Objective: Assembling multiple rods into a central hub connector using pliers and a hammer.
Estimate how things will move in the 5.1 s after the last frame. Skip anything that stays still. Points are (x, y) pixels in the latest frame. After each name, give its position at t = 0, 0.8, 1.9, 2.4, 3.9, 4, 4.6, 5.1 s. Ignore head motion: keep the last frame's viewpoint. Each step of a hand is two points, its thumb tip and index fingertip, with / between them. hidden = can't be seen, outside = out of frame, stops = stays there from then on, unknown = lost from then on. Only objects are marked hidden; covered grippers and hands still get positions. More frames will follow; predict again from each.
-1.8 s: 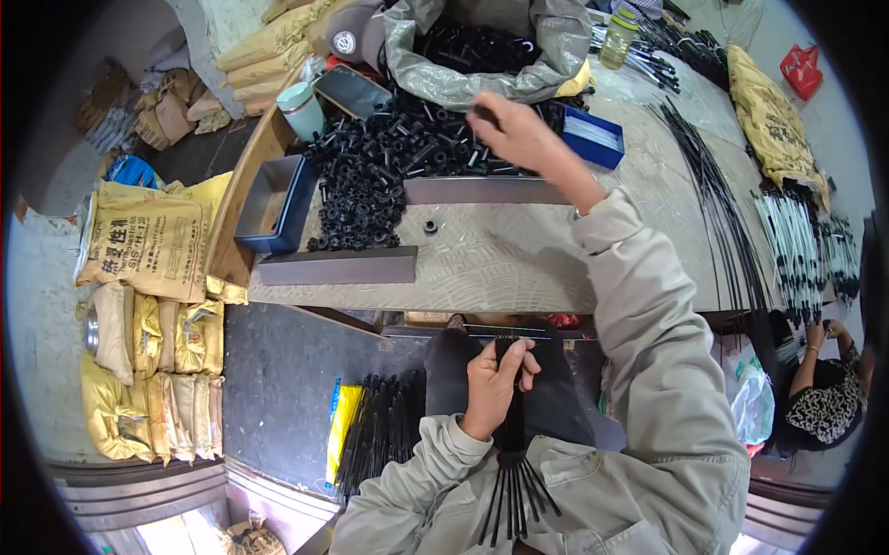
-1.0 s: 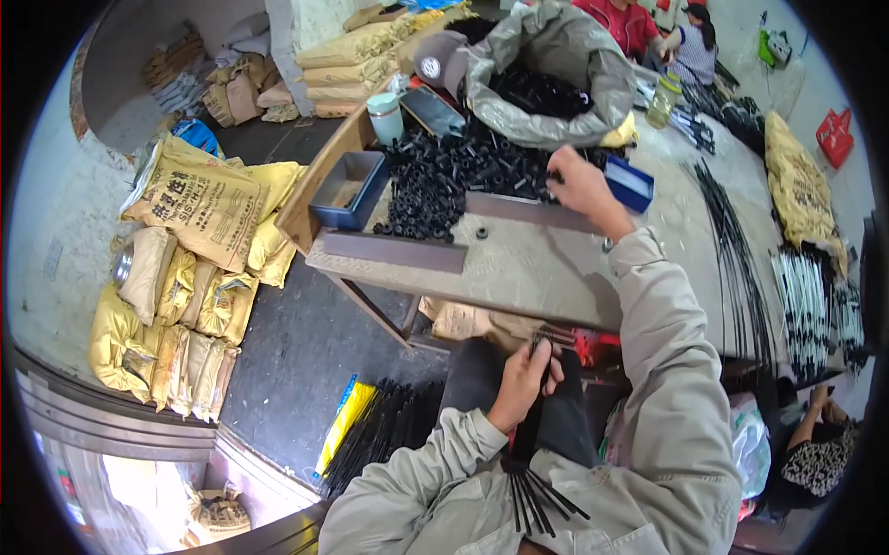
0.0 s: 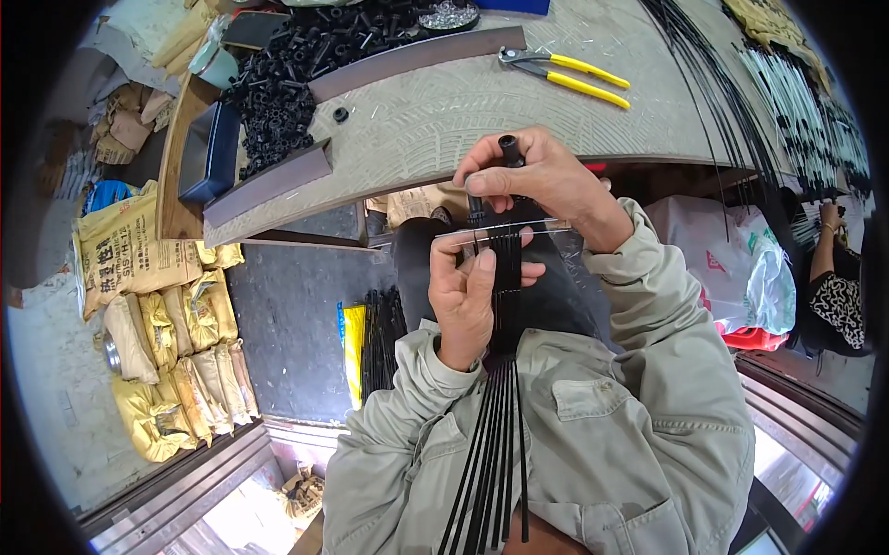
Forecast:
bundle of black umbrella ribs: (501, 347) (496, 356) (495, 354) (496, 354) (477, 363) stops
black plastic hub sleeve: (511, 153) (524, 155) (513, 259) (498, 260) (433, 198) (436, 197) (428, 200) (422, 206)
slim black plastic hub tube: (476, 207) (455, 221) (437, 227) (429, 231) hidden hidden hidden hidden
left hand: (484, 252)/(479, 237) (473, 254)/(462, 236) (448, 256)/(429, 240) (432, 258)/(430, 233) (454, 255)/(452, 228) (451, 254)/(451, 225) (451, 248)/(443, 216) (444, 252)/(435, 222)
right hand: (471, 182)/(465, 181) (486, 155)/(466, 166) (463, 271)/(466, 265) (456, 271)/(452, 257) (428, 202)/(402, 170) (429, 203)/(404, 169) (441, 201)/(393, 166) (434, 213)/(388, 179)

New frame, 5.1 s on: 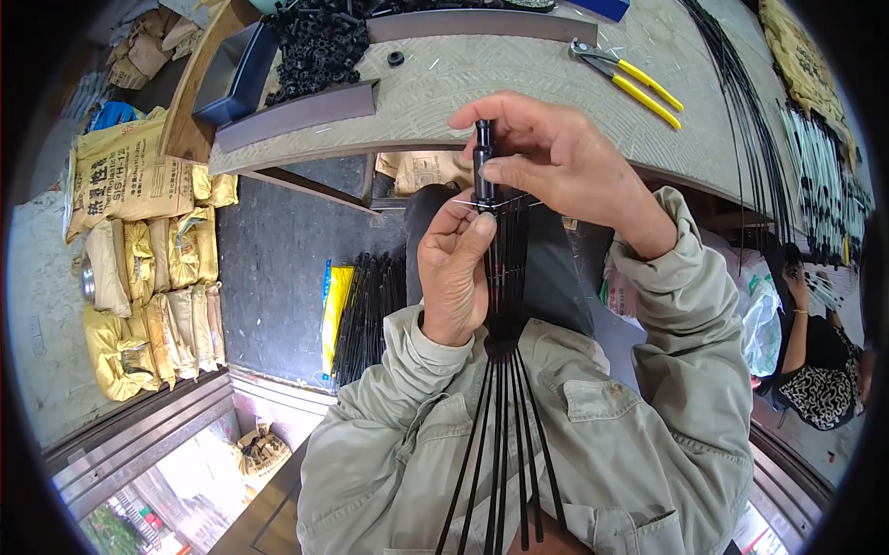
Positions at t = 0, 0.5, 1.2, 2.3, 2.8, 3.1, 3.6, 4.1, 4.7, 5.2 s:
bundle of black umbrella ribs: (501, 344) (503, 344) (506, 340) (510, 351) (515, 350) (495, 285) (417, 269) (401, 285) stops
black plastic hub sleeve: (485, 165) (483, 166) (409, 183) (417, 193) (432, 191) (517, 143) (381, 198) (347, 218) (342, 231) (342, 243)
left hand: (490, 220)/(483, 188) (483, 226)/(480, 193) (410, 234)/(431, 204) (427, 255)/(450, 212) (427, 239)/(454, 198) (436, 271)/(450, 197) (408, 236)/(394, 204) (368, 253)/(362, 223) (361, 261)/(367, 225) (353, 274)/(370, 240)
right hand: (495, 176)/(456, 128) (489, 199)/(464, 110) (457, 233)/(456, 236) (462, 253)/(454, 244) (470, 243)/(456, 239) (515, 212)/(509, 209) (430, 251)/(430, 228) (397, 260)/(402, 251) (400, 264)/(407, 252) (396, 273)/(406, 258)

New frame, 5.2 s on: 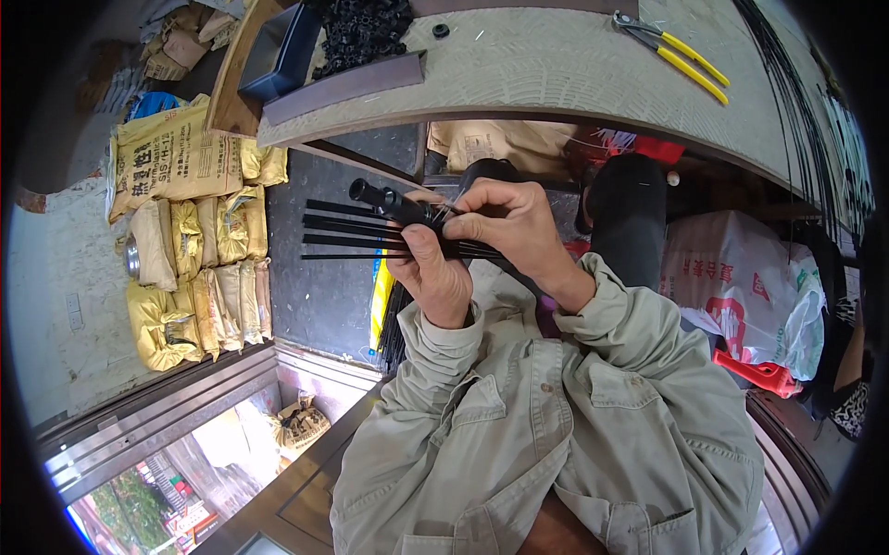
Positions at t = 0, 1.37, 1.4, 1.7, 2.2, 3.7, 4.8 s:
bundle of black umbrella ribs: (451, 246) (505, 205) (504, 205) (489, 226) (501, 220) (492, 327) (445, 279)
black plastic hub sleeve: (393, 204) (523, 184) (525, 186) (510, 207) (524, 214) (536, 289) (450, 261)
yellow-handled pliers: (671, 50) (667, 46) (666, 46) (641, 145) (629, 218) (630, 292) (539, 175)
left hand: (403, 233)/(422, 201) (554, 205)/(544, 185) (561, 207)/(553, 188) (552, 219)/(537, 207) (550, 236)/(531, 215) (559, 342)/(584, 264) (526, 260)/(470, 180)
right hand: (447, 236)/(458, 222) (674, 64)/(686, 53) (676, 65)/(686, 54) (658, 173)/(649, 150) (648, 167)/(646, 166) (685, 332)/(644, 277) (510, 272)/(512, 221)

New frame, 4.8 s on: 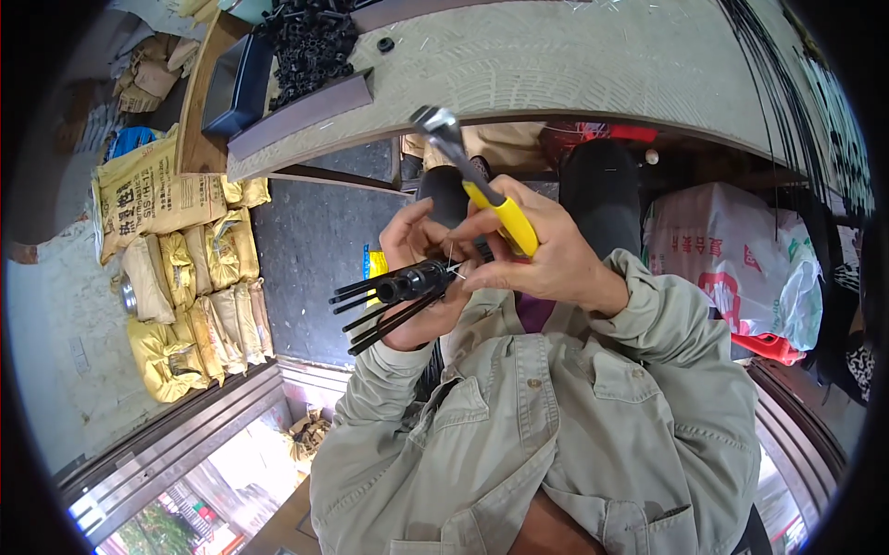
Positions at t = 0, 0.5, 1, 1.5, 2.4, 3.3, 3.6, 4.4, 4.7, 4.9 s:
bundle of black umbrella ribs: (410, 301) (413, 276) (402, 276) (402, 279) (375, 312) (383, 285) (379, 258) (366, 235) (375, 246) (376, 224)
black plastic hub sleeve: (413, 283) (405, 255) (387, 260) (386, 266) (385, 299) (399, 258) (410, 235) (366, 187) (371, 199) (373, 187)
yellow-handled pliers: (486, 191) (499, 192) (512, 206) (525, 208) (518, 280) (506, 239) (523, 235) (494, 205) (496, 224) (496, 210)
left hand: (488, 273)/(423, 201) (456, 240)/(395, 189) (447, 249)/(395, 181) (454, 249)/(411, 181) (456, 329)/(460, 253) (443, 270)/(437, 222) (386, 249)/(451, 213) (348, 222)/(417, 187) (360, 239)/(427, 201) (360, 212)/(423, 179)
right hand: (471, 289)/(468, 238) (471, 255)/(476, 236) (553, 203)/(532, 172) (551, 189)/(522, 163) (565, 309)/(527, 235) (551, 243)/(526, 222) (570, 259)/(546, 239) (532, 236)/(522, 211) (515, 252)/(506, 212) (513, 243)/(505, 200)

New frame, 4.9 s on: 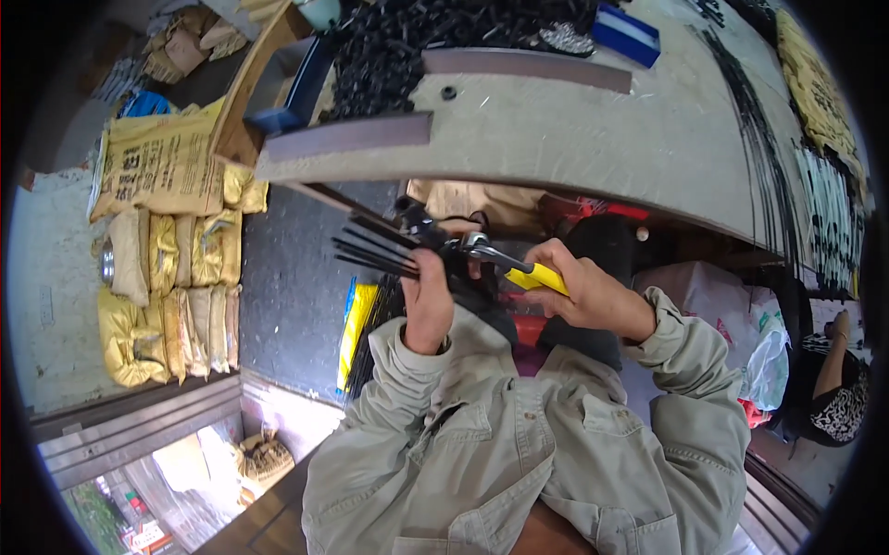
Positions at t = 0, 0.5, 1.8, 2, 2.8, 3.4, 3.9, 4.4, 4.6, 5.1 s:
bundle of black umbrella ribs: (417, 261) (433, 278) (470, 330) (473, 330) (428, 307) (440, 311) (428, 317) (443, 316) (449, 296) (509, 290)
black plastic hub sleeve: (421, 226) (451, 256) (512, 290) (516, 289) (460, 266) (461, 269) (456, 285) (470, 285) (431, 266) hidden
yellow-handled pliers: (520, 268) (562, 22) (624, 230) (625, 246) (581, 281) (571, 269) (569, 302) (571, 297) (571, 177) (604, 132)
left hand: (410, 247)/(463, 229) (438, 265)/(479, 238) (505, 319)/(534, 287) (511, 321)/(534, 284) (447, 292)/(489, 264) (467, 296)/(492, 250) (443, 314)/(498, 268) (470, 305)/(501, 266) (461, 280)/(469, 264) (254, 255)/(292, 232)
right hand: (530, 298)/(529, 260) (567, 40)/(573, 35) (548, 312)/(551, 294) (540, 310)/(546, 294) (617, 293)/(603, 269) (622, 273)/(602, 235) (609, 324)/(582, 311) (603, 325)/(587, 306) (585, 207)/(590, 170) (516, 338)/(494, 306)

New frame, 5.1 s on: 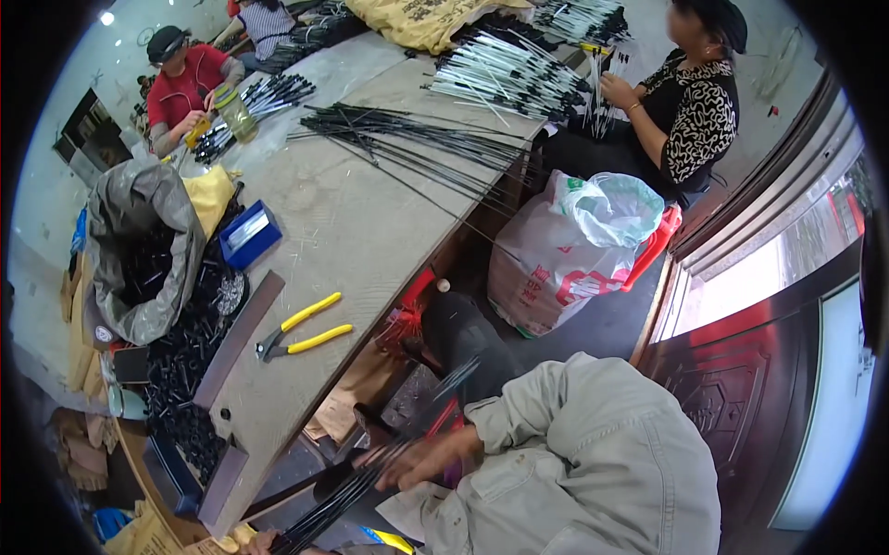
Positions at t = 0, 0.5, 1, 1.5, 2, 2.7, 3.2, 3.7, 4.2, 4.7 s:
bundle of black umbrella ribs: (368, 475) (356, 461) (371, 495) (372, 500) (356, 485) (311, 508) (301, 457) (320, 430) stops
small black notched ring: (225, 413) (225, 413) (225, 413) (225, 413) (225, 413) (245, 430) (271, 450) (294, 419) (289, 419) (307, 419)
left hand: outside (359, 468)/(352, 456) (357, 484)/(345, 474) (343, 480)/(345, 475) (350, 482)/(341, 479) (316, 510)/(312, 495) (311, 453)/(287, 442) (331, 424)/(313, 419) (328, 421)/(309, 417) (332, 435)/(308, 425)
right hand: (400, 494)/(378, 487) (364, 472)/(359, 460) (363, 493)/(341, 466) (356, 481)/(342, 467) (349, 479)/(339, 459) (225, 404)/(219, 402) (278, 445)/(269, 437) (295, 411)/(295, 403) (294, 411)/(290, 401) (323, 423)/(304, 417)

